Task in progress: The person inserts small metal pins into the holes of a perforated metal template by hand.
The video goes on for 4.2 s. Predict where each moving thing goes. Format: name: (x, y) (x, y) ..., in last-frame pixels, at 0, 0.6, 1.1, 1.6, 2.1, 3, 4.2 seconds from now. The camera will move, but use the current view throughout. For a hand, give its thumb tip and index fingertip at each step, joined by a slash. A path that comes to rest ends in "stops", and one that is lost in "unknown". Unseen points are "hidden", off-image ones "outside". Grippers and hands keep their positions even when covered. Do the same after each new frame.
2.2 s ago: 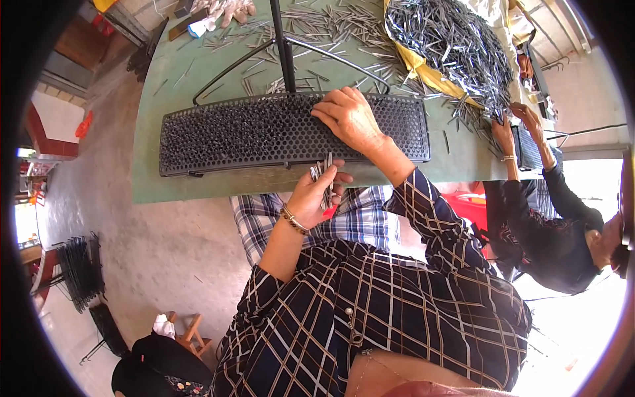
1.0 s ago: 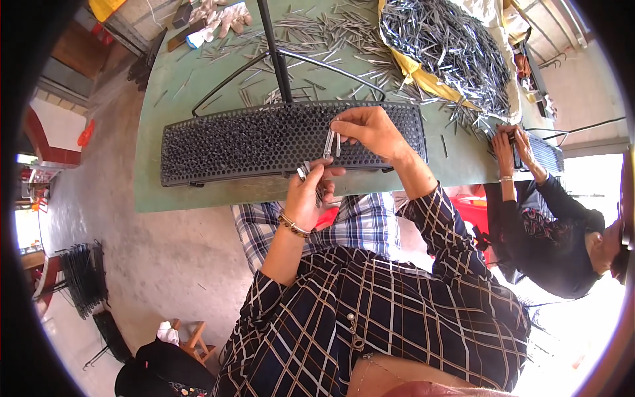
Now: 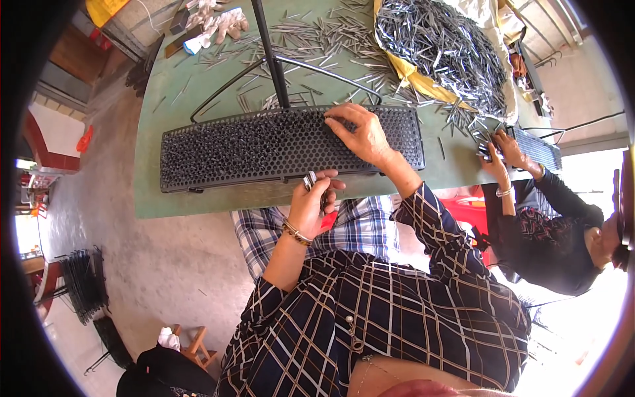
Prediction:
bunch of metal pins: (316, 189) (321, 190) (332, 199) (335, 198) (345, 187) (344, 195) (344, 199)
left hand: (326, 179)/(335, 173) (331, 182)/(340, 175) (344, 189)/(356, 180) (348, 194)/(357, 180) (359, 182)/(367, 170) (357, 186)/(369, 181) (356, 197)/(368, 186)
right hand: (333, 123)/(331, 114) (331, 127)/(331, 117) (337, 120)/(337, 101) (332, 129)/(331, 118) (355, 164)/(353, 159) (373, 141)/(369, 134) (349, 121)/(348, 110)

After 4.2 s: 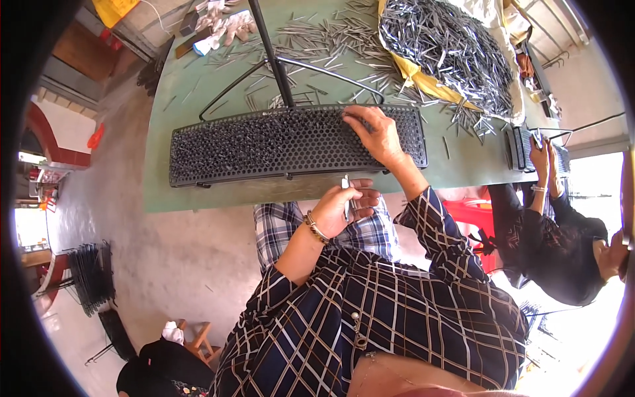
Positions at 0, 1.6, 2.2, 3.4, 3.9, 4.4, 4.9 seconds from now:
bunch of metal pins: (345, 196) (347, 197) (346, 189) (350, 190) (352, 191) (371, 190) (380, 166)
left hand: (357, 194)/(370, 184) (358, 194)/(370, 185) (356, 178)/(373, 174) (362, 174)/(374, 174) (361, 183)/(375, 174) (382, 179)/(398, 182) (394, 162)/(400, 167)
right hand: (349, 120)/(349, 109) (344, 127)/(341, 117) (349, 167)/(347, 164) (359, 116)/(358, 107) (359, 123)/(357, 113) (380, 168)/(375, 167) (395, 144)/(390, 146)

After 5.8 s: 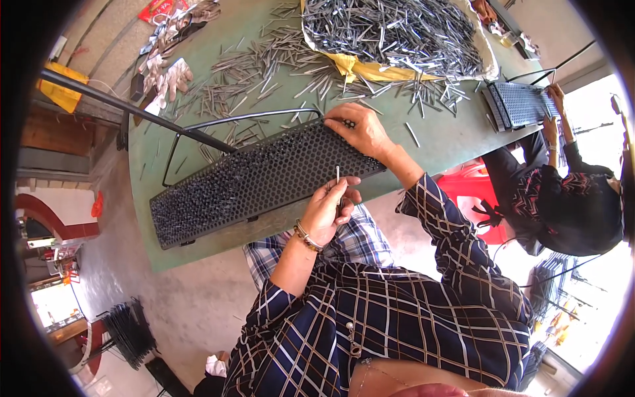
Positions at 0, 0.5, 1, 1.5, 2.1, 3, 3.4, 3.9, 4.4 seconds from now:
bunch of metal pins: (337, 185) (332, 183) (343, 197) (344, 188) (333, 179) (347, 92) (348, 92) hidden hidden
left hand: (343, 180)/(358, 182) (338, 177)/(353, 177) (348, 179)/(358, 173) (346, 183)/(352, 166) (322, 167)/(328, 153) (342, 183)/(351, 174) (342, 185)/(352, 177) stops
right hand: (332, 124)/(331, 117) (342, 126)/(341, 119) (353, 112)/(350, 107) (338, 117)/(339, 110) (347, 188)/(334, 175) (351, 104)/(351, 98) (352, 103)/(351, 98) (346, 115)/(345, 107) (346, 116)/(345, 107)

